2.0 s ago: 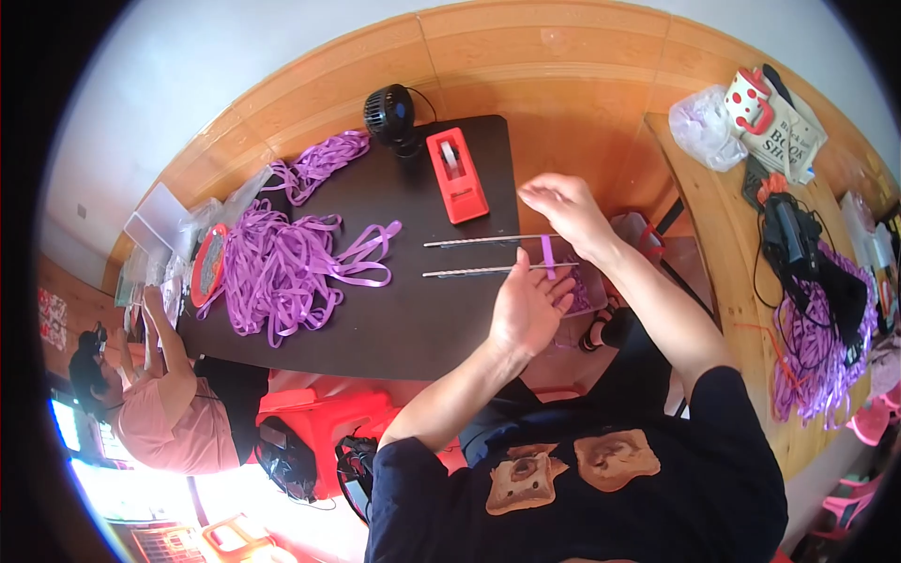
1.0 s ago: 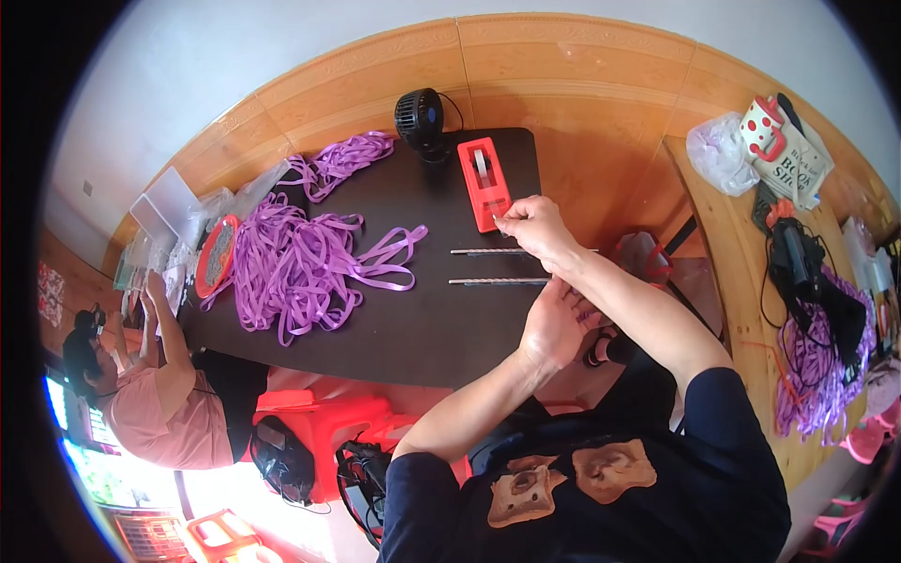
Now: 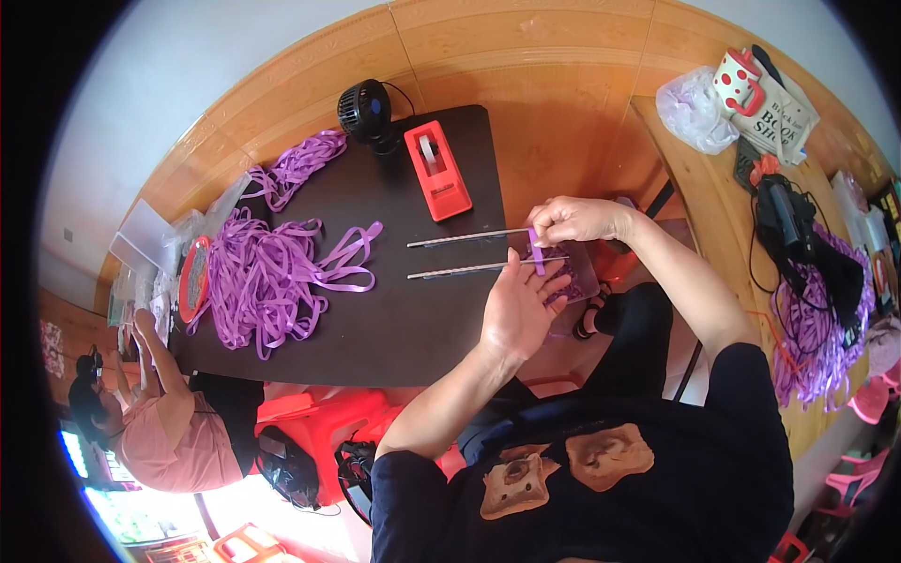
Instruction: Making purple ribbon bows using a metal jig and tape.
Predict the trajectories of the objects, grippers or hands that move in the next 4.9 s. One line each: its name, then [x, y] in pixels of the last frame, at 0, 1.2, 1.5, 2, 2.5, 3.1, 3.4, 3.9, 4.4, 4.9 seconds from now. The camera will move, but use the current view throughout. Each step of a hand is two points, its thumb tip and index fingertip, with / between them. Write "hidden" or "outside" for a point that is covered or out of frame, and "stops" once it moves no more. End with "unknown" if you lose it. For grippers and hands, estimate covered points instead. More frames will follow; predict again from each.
right hand: [544, 245]/[554, 248] [539, 242]/[564, 241] [537, 246]/[557, 240] [561, 230]/[559, 246] [536, 254]/[531, 255] [525, 248]/[517, 249] [562, 229]/[559, 224] [516, 245]/[541, 238] [538, 241]/[544, 245] [541, 243]/[545, 250]

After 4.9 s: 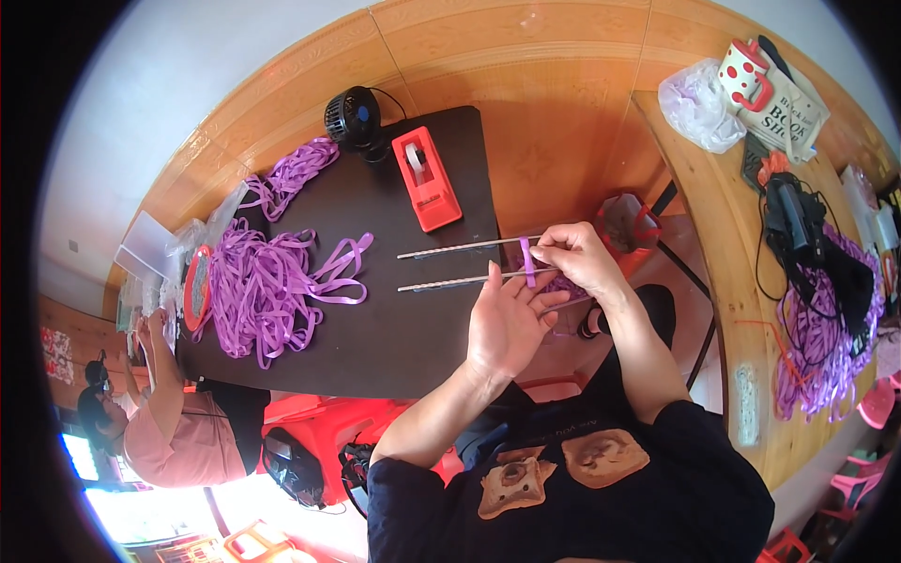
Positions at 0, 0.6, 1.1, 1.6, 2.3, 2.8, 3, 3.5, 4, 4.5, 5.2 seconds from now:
left hand: [491, 266]/[544, 266] [492, 265]/[545, 268] [493, 264]/[546, 267] [498, 262]/[547, 266] [500, 262]/[547, 267] [499, 264]/[548, 266] [497, 264]/[546, 268] [500, 263]/[549, 265] [502, 262]/[549, 266] [548, 282]/[563, 279] [396, 283]/[396, 276]
right hand: [535, 252]/[539, 259] [546, 245]/[541, 248] [544, 240]/[539, 246] [539, 244]/[537, 251] [534, 244]/[534, 247] [542, 251]/[534, 251] [538, 249]/[523, 248] [562, 239]/[553, 228] [531, 241]/[538, 220] [533, 242]/[533, 230] [603, 233]/[604, 226]

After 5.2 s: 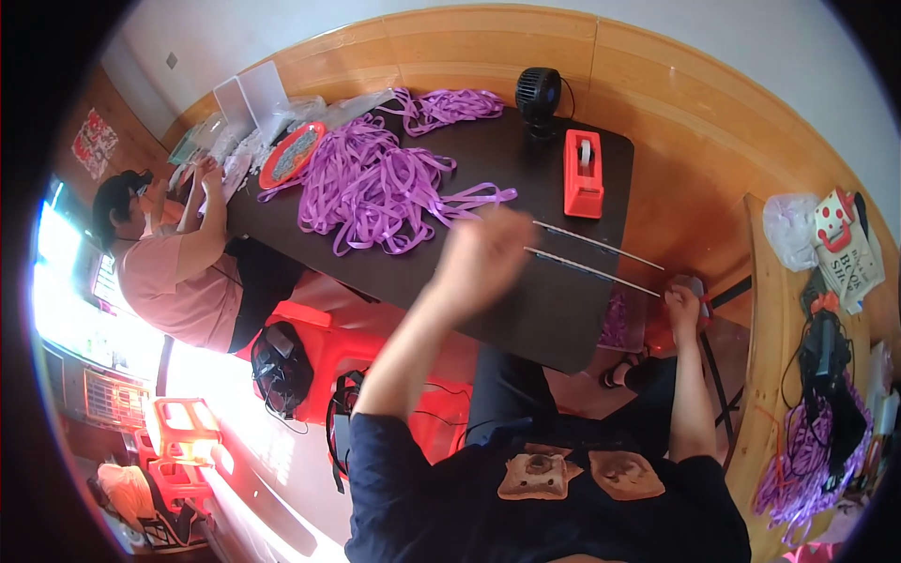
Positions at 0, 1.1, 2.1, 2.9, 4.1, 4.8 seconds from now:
long purple ribbon strip: hidden [343, 28] [676, 327] [646, 292] [610, 304] [610, 306]
large tangle of purple ribbons: [383, 190] [399, 164] [404, 193] stops
left hand: [526, 241]/[528, 236] outside [696, 346]/[689, 352] [638, 308]/[644, 305] [604, 349]/[612, 347] [594, 355]/[602, 353]
right hand: [668, 293]/[670, 288] [653, 353]/[654, 348] [694, 351]/[706, 315] [669, 272]/[665, 265] [616, 320]/[610, 317] [612, 278]/[620, 261]

